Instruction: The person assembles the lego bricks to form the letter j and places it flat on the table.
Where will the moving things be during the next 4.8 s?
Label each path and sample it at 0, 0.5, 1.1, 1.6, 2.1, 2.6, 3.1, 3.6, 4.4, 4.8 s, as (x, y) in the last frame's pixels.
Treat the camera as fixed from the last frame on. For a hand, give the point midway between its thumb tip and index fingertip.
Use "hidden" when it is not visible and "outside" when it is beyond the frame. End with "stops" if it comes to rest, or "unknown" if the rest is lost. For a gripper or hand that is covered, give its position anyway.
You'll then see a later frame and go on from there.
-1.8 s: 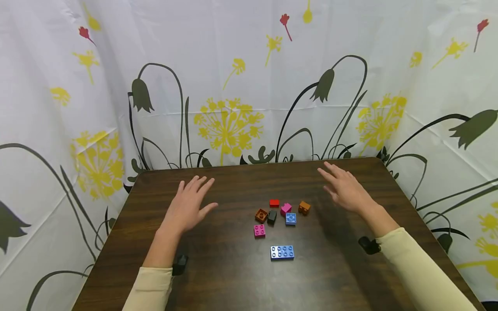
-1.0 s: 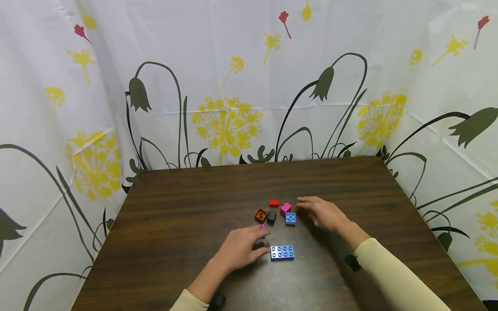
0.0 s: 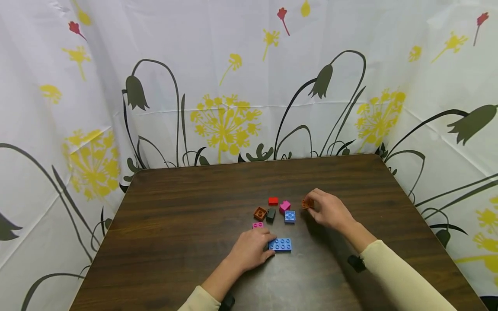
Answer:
orange square lego brick: (307, 204) (297, 223) (292, 235) stops
pink square lego brick: (258, 225) (258, 225) (258, 225) (258, 225) (258, 225) (259, 225) (260, 226) (267, 234) (270, 238) (270, 236)
left hand: (267, 244) (266, 239) (267, 239) (267, 238) (262, 231) (250, 224) (252, 225) (260, 233) (263, 237) (263, 236)
right hand: (296, 207) (286, 224) (279, 236) stops

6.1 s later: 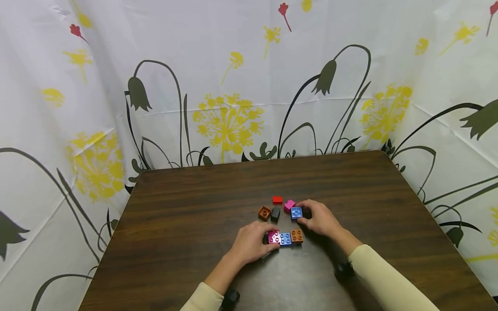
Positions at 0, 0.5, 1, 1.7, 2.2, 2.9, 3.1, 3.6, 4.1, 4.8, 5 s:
light blue square lego brick: (296, 213) (301, 209) (307, 211) (298, 230) (297, 233) stops
right hand: (285, 212) (292, 207) (293, 210) (285, 229) (284, 231) (285, 232) (284, 232) (282, 226) (283, 205) (275, 204) (276, 206)

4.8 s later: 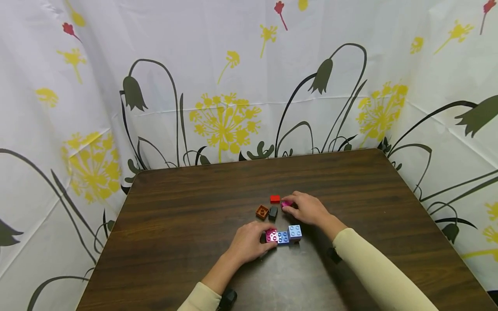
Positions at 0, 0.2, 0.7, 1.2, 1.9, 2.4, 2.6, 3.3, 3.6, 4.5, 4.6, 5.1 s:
pink square lego brick: (287, 205) (288, 205) (292, 203) (295, 207) (296, 229) stops
right hand: (273, 204) (274, 205) (281, 204) (285, 207) (285, 228) (284, 229) (283, 230) (284, 229) (284, 229) (290, 226) (289, 223) (271, 210)

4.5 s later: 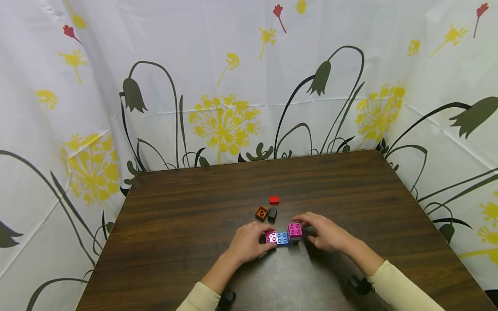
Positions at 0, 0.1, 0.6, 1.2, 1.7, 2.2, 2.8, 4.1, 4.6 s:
black square lego brick: (272, 214) (272, 214) (272, 214) (273, 215) (279, 212) (288, 204) (296, 219) (296, 227) (296, 227)
right hand: (289, 227) (289, 224) (271, 210) (259, 214) (267, 211) (277, 203) (286, 219) (286, 227) (285, 228)

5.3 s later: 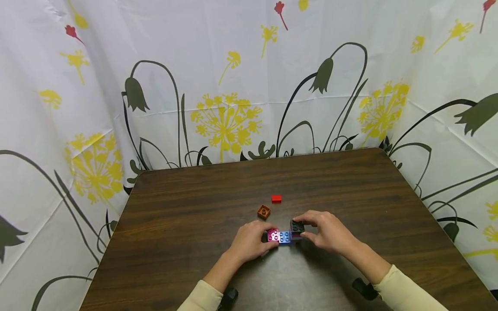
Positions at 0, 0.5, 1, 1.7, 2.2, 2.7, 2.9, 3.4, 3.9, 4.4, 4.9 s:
orange square lego brick: (264, 212) (264, 212) (264, 212) (264, 212) (274, 211) (286, 209) (291, 205) (300, 201) (299, 217) (298, 222) (297, 222)
right hand: (287, 226) (286, 228) (288, 218) (260, 208) (265, 213) (273, 210) (277, 206) (287, 203) (287, 220) (287, 225) (287, 225)

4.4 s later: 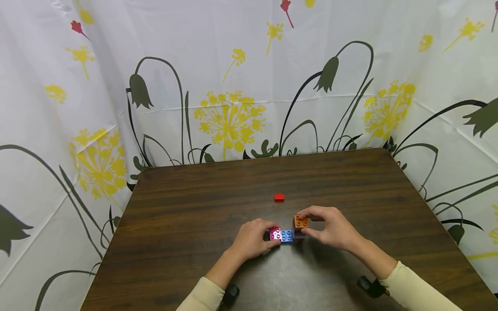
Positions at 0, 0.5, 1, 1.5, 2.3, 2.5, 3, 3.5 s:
long blue lego brick: (286, 237) (286, 237) (286, 237) (286, 237) (284, 245) (281, 247) stops
orange square lego brick: hidden hidden hidden hidden (296, 241) (293, 240) (288, 235) (288, 236)
pink square lego brick: (275, 234) (275, 234) (275, 234) (275, 234) (273, 238) (269, 240) (266, 238) (265, 238)
light blue square lego brick: hidden hidden hidden hidden (296, 235) (292, 233) (287, 228) (286, 229)
pink square lego brick: hidden hidden hidden hidden (295, 229) (291, 226) (286, 221) (284, 222)
black square lego brick: (299, 231) (299, 231) (299, 231) (299, 231) (295, 223) (290, 220) (284, 215) (284, 216)
orange square lego brick: (301, 221) (300, 222) (300, 222) (300, 222) (294, 213) (289, 211) (283, 208) (282, 210)
left hand: (271, 234) (271, 234) (271, 234) (270, 235) (266, 238) (262, 239) (258, 237) (257, 237)
right hand: (290, 225) (290, 224) (290, 225) (289, 226) (286, 210) (281, 207) stops

